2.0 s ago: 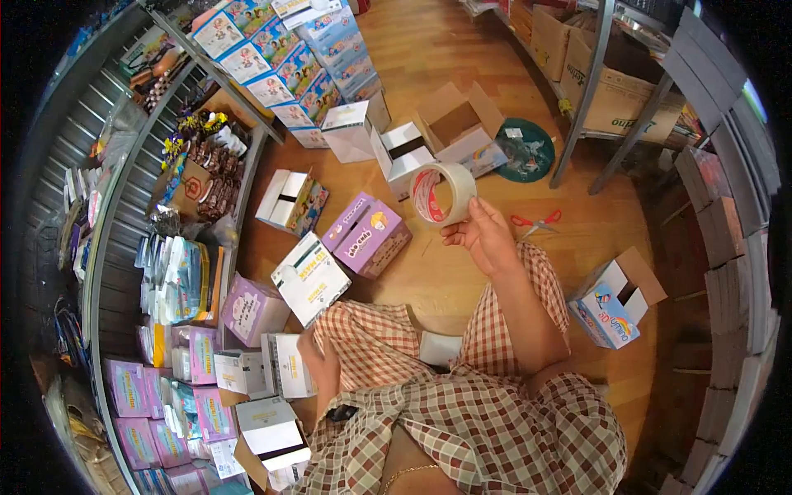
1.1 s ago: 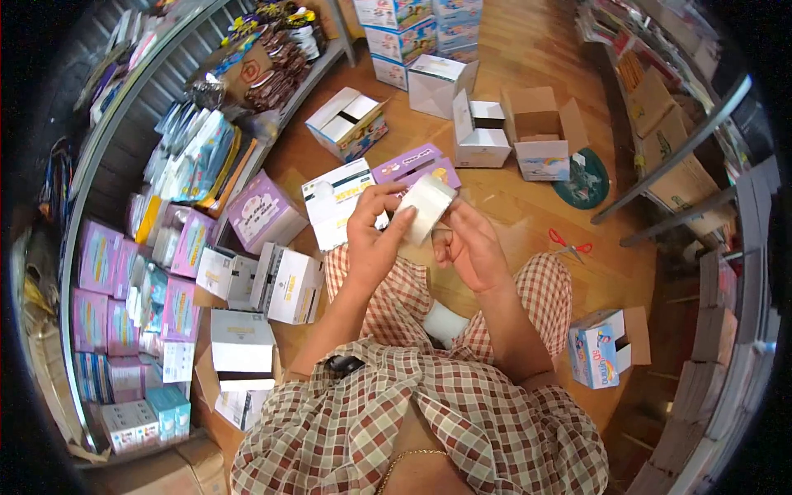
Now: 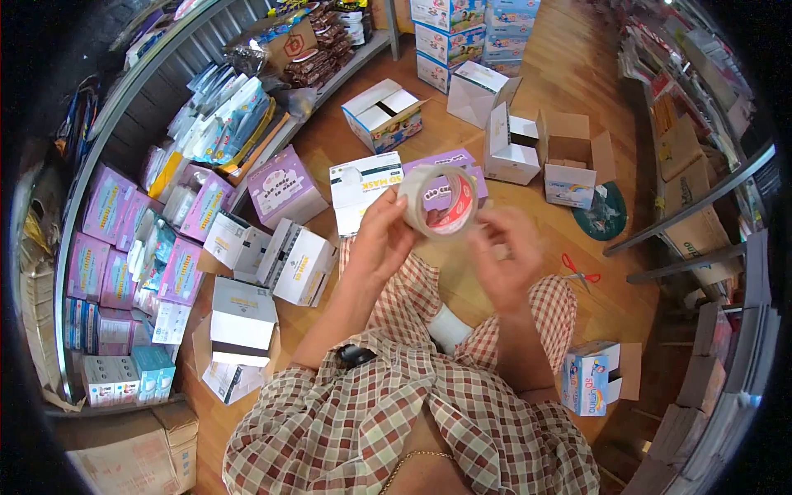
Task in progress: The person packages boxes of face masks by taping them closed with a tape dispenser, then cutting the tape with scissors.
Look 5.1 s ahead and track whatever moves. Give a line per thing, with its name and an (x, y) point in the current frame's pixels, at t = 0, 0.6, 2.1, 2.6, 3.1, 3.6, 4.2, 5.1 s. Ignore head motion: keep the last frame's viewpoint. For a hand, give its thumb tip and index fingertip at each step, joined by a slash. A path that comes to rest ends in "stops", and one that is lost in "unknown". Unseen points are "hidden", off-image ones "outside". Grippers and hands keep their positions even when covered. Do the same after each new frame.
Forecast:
roll of clear packing tape: (439, 200) (425, 191) (437, 231) (452, 223) (413, 193) (363, 203) (381, 188) (421, 184)
left hand: (410, 198)/(420, 187) (379, 189)/(401, 184) (417, 225)/(419, 209) (430, 222)/(438, 222) (369, 198)/(392, 184) (325, 195)/(347, 189) (352, 193)/(349, 159) (395, 192)/(409, 183)
right hand: (473, 231)/(483, 213) (444, 212)/(454, 177) (447, 243)/(456, 216) (455, 242)/(475, 212) (446, 233)/(465, 192) (401, 209)/(403, 176) (396, 226)/(411, 181) (414, 220)/(424, 205)

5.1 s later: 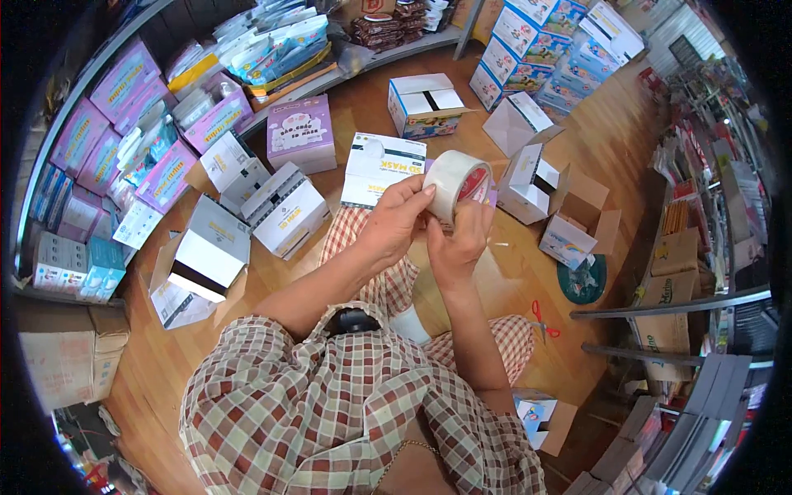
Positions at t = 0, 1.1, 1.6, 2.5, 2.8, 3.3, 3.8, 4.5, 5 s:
roll of clear packing tape: (458, 188) (458, 211) (452, 217) (452, 199) (451, 199) (440, 194) (436, 203) (426, 227) (449, 226)
left hand: (433, 185)/(448, 182) (449, 229)/(461, 195) (438, 238)/(456, 194) (428, 212)/(437, 198) (422, 201)/(433, 191) (399, 184)/(425, 168) (397, 190)/(415, 185) (419, 224)/(428, 217) (418, 240)/(438, 226)
right hand: (434, 218)/(452, 208) (472, 214)/(481, 179) (484, 205)/(470, 185) (427, 236)/(490, 184) (425, 232)/(488, 184) (447, 218)/(483, 181) (459, 217)/(476, 180) (454, 222)/(449, 186) (465, 211)/(465, 185)

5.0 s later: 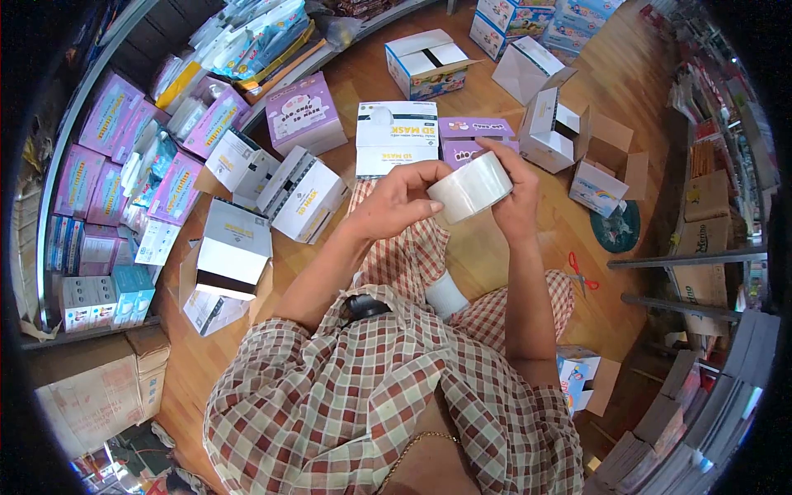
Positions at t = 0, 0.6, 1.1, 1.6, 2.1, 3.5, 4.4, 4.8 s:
roll of clear packing tape: (470, 187) (470, 177) (459, 186) (445, 199) (459, 175) (460, 181) (485, 238) (504, 232)
left hand: (439, 208)/(459, 189) (446, 191)/(455, 176) (440, 188)/(443, 186) (438, 195)/(441, 192) (436, 186)/(446, 171) (443, 192)/(450, 181) (477, 246)/(482, 231) (503, 240)/(508, 227)
right hand: (486, 168)/(482, 141) (492, 163)/(488, 133) (481, 173)/(481, 145) (462, 186)/(457, 163) (469, 177)/(466, 159) (481, 182)/(480, 149) (490, 232)/(499, 209) (503, 228)/(513, 209)

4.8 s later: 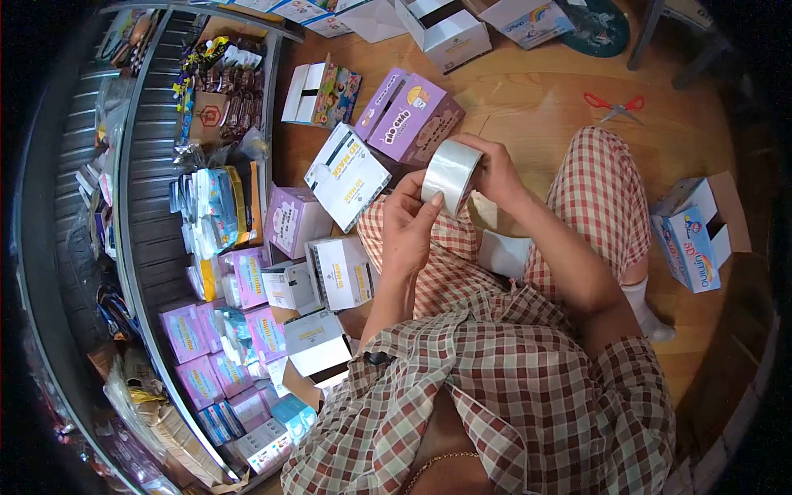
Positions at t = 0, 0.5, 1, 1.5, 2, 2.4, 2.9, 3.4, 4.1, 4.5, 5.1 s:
roll of clear packing tape: (452, 177) (457, 169) (451, 178) (451, 181) (450, 178) (448, 183) (451, 192) (460, 186) (462, 184) (466, 186) (459, 188)
left hand: (442, 195)/(440, 175) (442, 178)/(443, 167) (435, 191)/(440, 174) (436, 196)/(441, 182) (446, 199)/(438, 179) (439, 200)/(434, 188) (442, 200)/(437, 184) (449, 219)/(450, 191) (454, 211)/(453, 194) (455, 221)/(454, 200) (448, 210)/(449, 201)
right hand: (459, 166)/(446, 144) (464, 157)/(453, 138) (455, 167)/(444, 146) (457, 167)/(446, 148) (464, 165)/(452, 145) (460, 165)/(452, 146) (465, 167)/(454, 149) (468, 160)/(460, 143) (469, 162)/(462, 142) (469, 155)/(462, 136) (469, 164)/(462, 144)

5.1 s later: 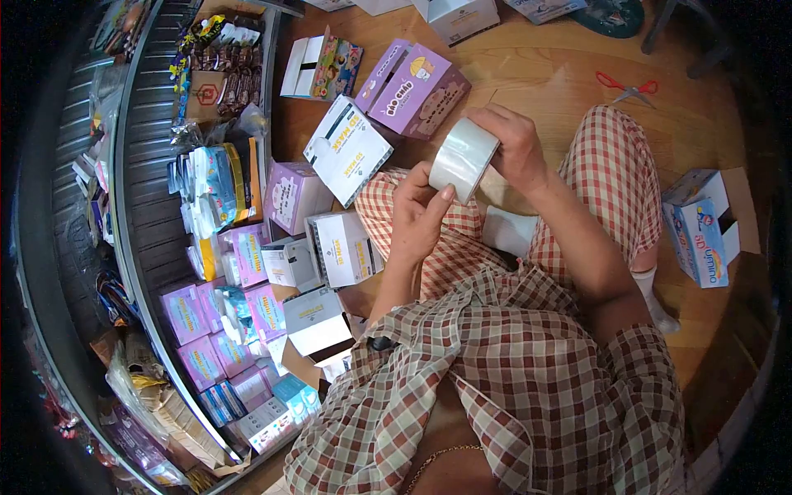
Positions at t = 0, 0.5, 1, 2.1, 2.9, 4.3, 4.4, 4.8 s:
roll of clear packing tape: (464, 161) (454, 174) (464, 166) (679, 118) (701, 128) stops
blue 5D Lumino mask box: (704, 226) (704, 226) (704, 226) (704, 226) (704, 226) (707, 205) (703, 203) (699, 201)
left hand: (452, 185)/(452, 175) (443, 179)/(445, 176) (451, 188)/(454, 175) (391, 196)/(378, 184) stops
right hand: (475, 137)/(468, 115) (467, 146)/(460, 130) (467, 145)/(455, 135) (685, 128)/(679, 123) (652, 124)/(669, 127) (686, 243)/(693, 234) (675, 242)/(685, 232) (653, 246)/(678, 227)

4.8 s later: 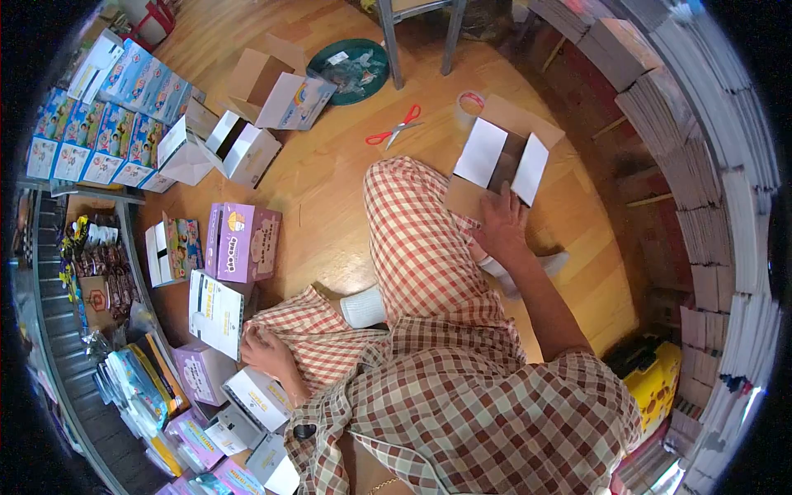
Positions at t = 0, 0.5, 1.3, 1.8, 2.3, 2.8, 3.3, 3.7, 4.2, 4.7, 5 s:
blue 5D Lumino mask box: (500, 161) (488, 127) stops
white mask box with open flaps: (243, 150) (243, 150) (243, 150) (243, 150) (243, 150) (243, 150) (228, 150) (232, 151) (211, 161) (191, 182) (191, 182)
left hand: (263, 334)/(249, 329) (257, 369)/(249, 367) (339, 403)/(325, 411) (339, 405)/(327, 411) (339, 403)/(322, 411) (278, 307)/(279, 287) (272, 227)/(286, 211) (262, 223)/(277, 211) (270, 219)/(285, 209) (270, 356)/(270, 363) (298, 391)/(306, 399)
right hand: (475, 229)/(485, 198) (481, 205)/(485, 192) (391, 208)/(392, 187) (310, 329)/(302, 307) (262, 413)/(257, 401) (226, 303)/(229, 295) (246, 163)/(232, 149) (260, 174)/(237, 169) (225, 167)/(221, 163) (247, 237)/(242, 237) (220, 244)/(216, 239)

